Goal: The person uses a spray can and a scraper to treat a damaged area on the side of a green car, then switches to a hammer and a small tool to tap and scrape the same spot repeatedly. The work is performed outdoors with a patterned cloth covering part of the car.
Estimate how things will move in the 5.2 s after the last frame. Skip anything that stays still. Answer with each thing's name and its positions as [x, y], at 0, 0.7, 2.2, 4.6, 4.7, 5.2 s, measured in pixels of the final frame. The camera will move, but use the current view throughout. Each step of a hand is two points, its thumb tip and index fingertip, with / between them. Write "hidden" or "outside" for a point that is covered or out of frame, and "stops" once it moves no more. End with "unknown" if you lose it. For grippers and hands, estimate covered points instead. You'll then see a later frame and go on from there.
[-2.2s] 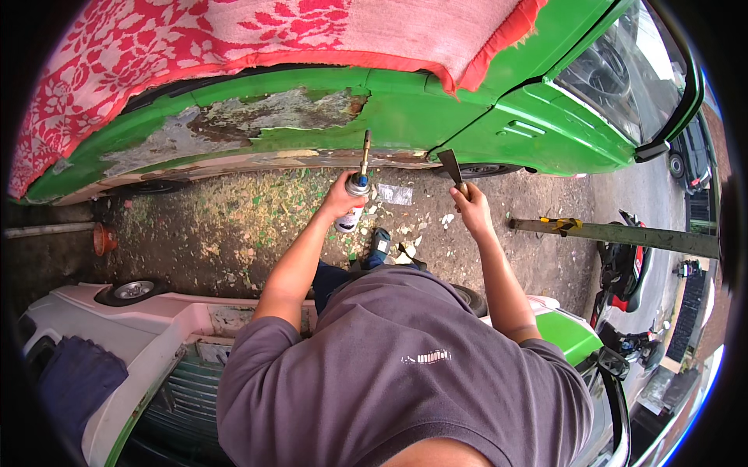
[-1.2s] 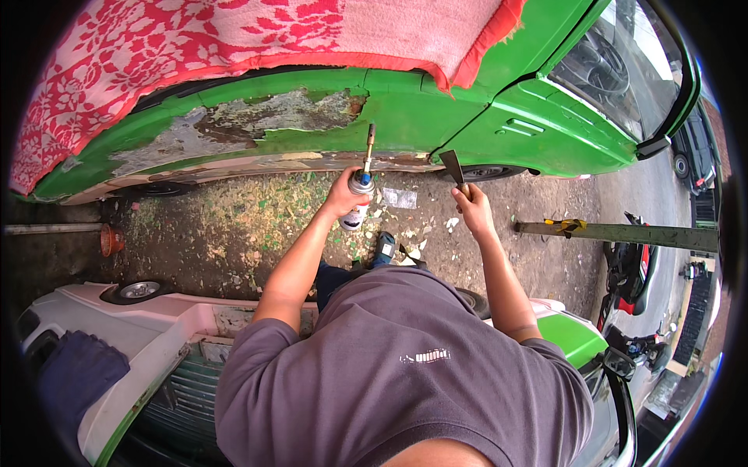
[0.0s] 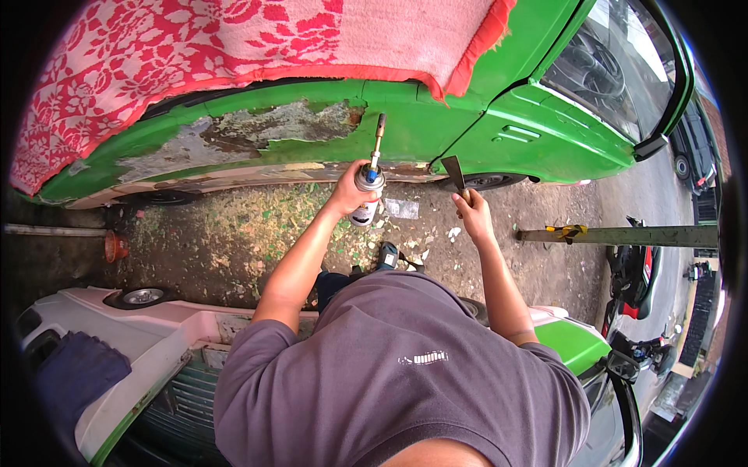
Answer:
gas canister with torch nozzle: [368, 188] [360, 186] [379, 198] [272, 224] [255, 227] [206, 252]
metal paint scraper with wooden handle: [457, 180] [451, 176] [448, 180] [294, 196] [274, 198] [210, 218]
left hand: [378, 194]/[372, 167] [372, 191]/[364, 163] [389, 203]/[382, 177] [281, 232]/[262, 218] [264, 235]/[244, 222] [214, 254]/[197, 249]
right hand: [454, 196]/[460, 203] [448, 192]/[455, 201] [435, 198]/[448, 206] [289, 211]/[290, 215] [270, 214]/[270, 218] [210, 231]/[217, 234]

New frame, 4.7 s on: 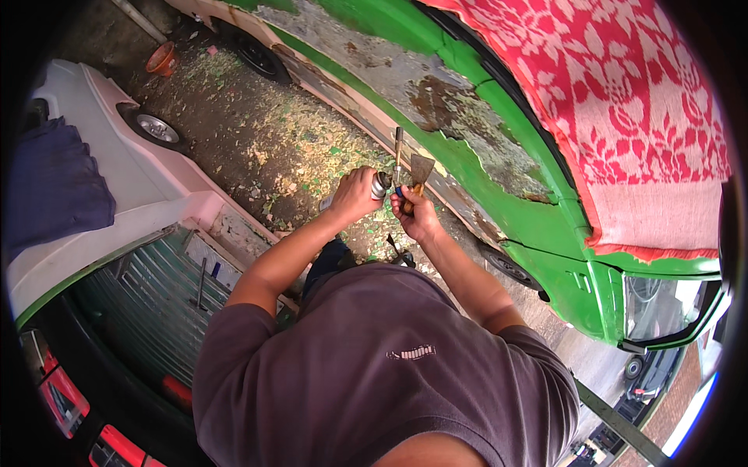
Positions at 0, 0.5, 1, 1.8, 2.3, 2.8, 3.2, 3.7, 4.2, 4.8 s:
gas canister with torch nozzle: [379, 184] [295, 158] [229, 193] [230, 309] [224, 315] [217, 320] [226, 305] stops
metal paint scraper with wooden handle: [420, 180] [347, 139] [265, 122] [205, 250] [212, 275] [212, 276] [208, 268] [214, 264] [212, 266] [209, 269]
left hand: [378, 197]/[374, 173] [309, 169]/[295, 149] [250, 189]/[225, 191] [234, 295]/[230, 311] [229, 302]/[227, 317] [223, 306]/[221, 321] [237, 288]/[229, 305] [242, 287]/[233, 303] [245, 285]/[234, 303] [254, 298]/[241, 309]
right hand: [404, 188]/[400, 190] [334, 150]/[334, 157] [269, 132]/[275, 138] [212, 244]/[215, 241] [216, 264]/[210, 264] [215, 266]/[209, 268] [211, 258]/[205, 259] [216, 250]/[209, 253] [216, 254]/[206, 255] [208, 262]/[198, 262]

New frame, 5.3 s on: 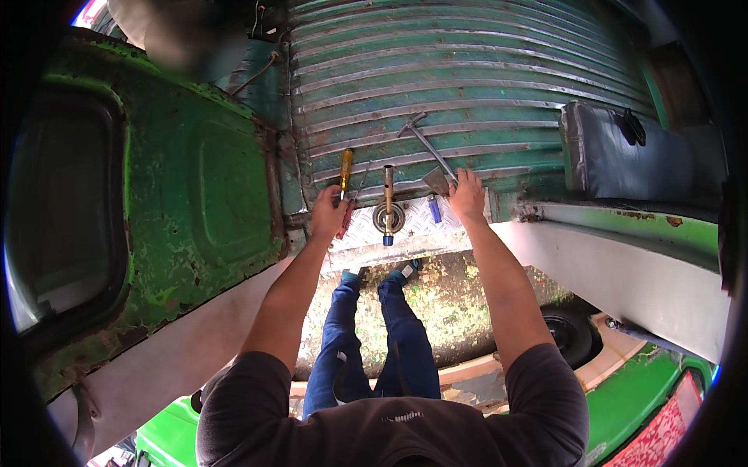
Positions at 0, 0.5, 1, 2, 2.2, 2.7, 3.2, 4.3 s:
yellow-handled screwdriver: [345, 173] [346, 166] [339, 165] [462, 361] [475, 426] outside outside outside
metal hammer: [428, 145] [426, 141] [433, 133] [487, 381] [462, 425] outside outside outside
left hand: [345, 200]/[338, 187] [345, 181]/[339, 167] [339, 179]/[334, 165] [459, 366]/[473, 369] [463, 426]/[473, 431] outside outside outside
right hand: [453, 185]/[460, 170] [451, 176]/[455, 170] [453, 166]/[456, 166] [462, 428]/[454, 422] [429, 462]/[425, 455] outside outside outside

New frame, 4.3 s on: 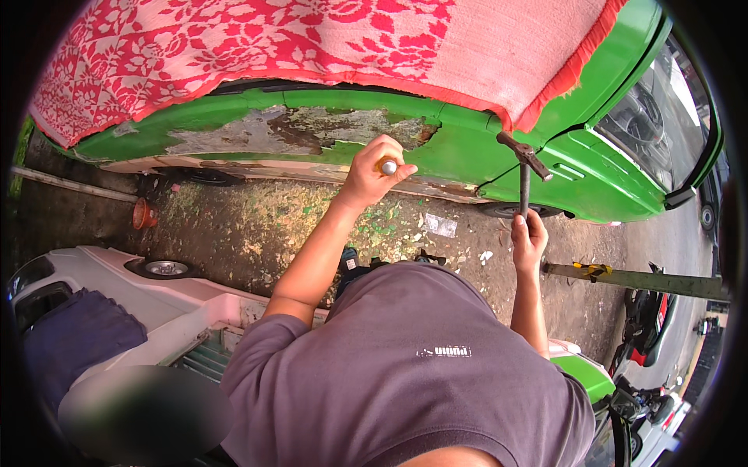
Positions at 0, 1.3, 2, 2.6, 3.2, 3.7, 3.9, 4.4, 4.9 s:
yellow-handled screwdriver: [386, 166] [328, 178] [355, 145] [362, 114] [368, 163] [366, 162] [375, 154] [381, 143] [393, 125]
metal hammer: [525, 179] [428, 189] [406, 198] [433, 160] [462, 179] [453, 186] [454, 213] [471, 206] [490, 186]
left hand: [412, 166]/[397, 164] [354, 163]/[336, 164] [375, 130]/[357, 136] [379, 111]/[363, 118] [381, 144]/[365, 150] [384, 144]/[365, 148] [389, 140]/[371, 142] [394, 134]/[378, 134] [403, 124]/[386, 122]
right hand: [517, 217]/[515, 211] [412, 232]/[415, 227] [417, 240]/[422, 233] [439, 212]/[439, 219] [447, 222]/[444, 230] [444, 229]/[444, 228] [436, 241]/[439, 223] [439, 234]/[444, 215] [454, 220]/[457, 201]

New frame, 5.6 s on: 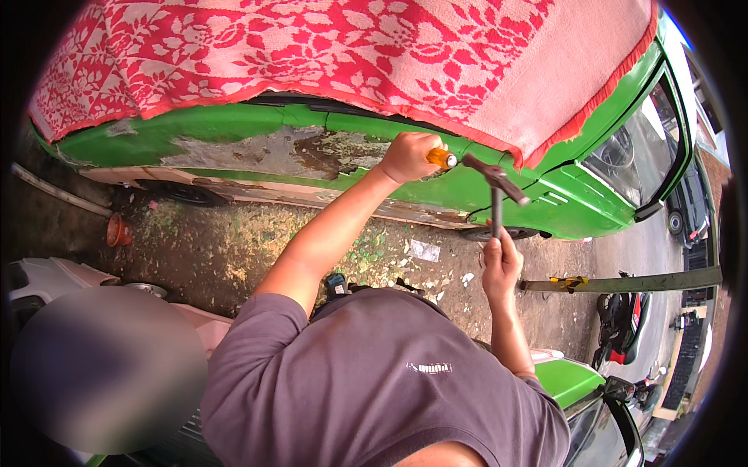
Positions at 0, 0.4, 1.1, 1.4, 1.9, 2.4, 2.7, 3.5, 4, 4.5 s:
yellow-handled screwdriver: [439, 158] [437, 159] [431, 159] [398, 172] [421, 185] [420, 188] [423, 178] [427, 187] [443, 196] [440, 203]
metal hammer: [497, 200] [510, 205] [510, 199] [499, 205] [518, 198] [517, 201] [512, 227] [502, 211] [510, 212] [505, 224]
left hand: [445, 152]/[435, 150] [443, 154]/[430, 152] [436, 158]/[427, 155] [410, 164]/[398, 164] [429, 173]/[415, 174] [432, 178]/[418, 177] [430, 174]/[422, 169] [433, 186]/[425, 179] [438, 199]/[434, 187] [435, 207]/[435, 193]
right hand: [494, 238]/[493, 222] [491, 235]/[490, 219] [491, 232]/[494, 213] [488, 237]/[493, 216] [506, 236]/[507, 215] [504, 242]/[506, 220] [492, 261]/[501, 237] [489, 250]/[501, 225] [496, 252]/[504, 232] [494, 259]/[501, 241]

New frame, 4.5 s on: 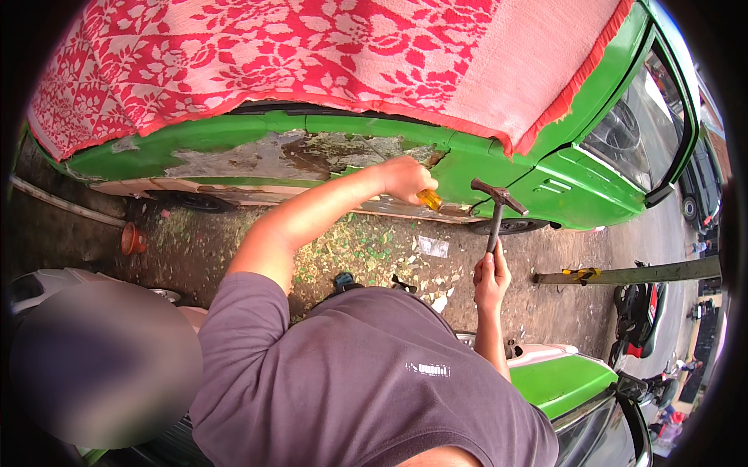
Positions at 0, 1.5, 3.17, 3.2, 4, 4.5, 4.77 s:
yellow-handled screwdriver: [428, 198] [441, 184] [432, 183] [434, 183] [430, 200] stops
metal hammer: [497, 217] [478, 244] [484, 232] [485, 230] [487, 235] stops
left hand: [423, 203]/[422, 189] [436, 191]/[434, 175] [422, 190]/[424, 172] [425, 191]/[427, 173] [423, 208]/[422, 189] stops
right hand: [486, 255]/[494, 235] [460, 255]/[470, 243] [477, 250]/[485, 237] [477, 249]/[485, 236] unknown

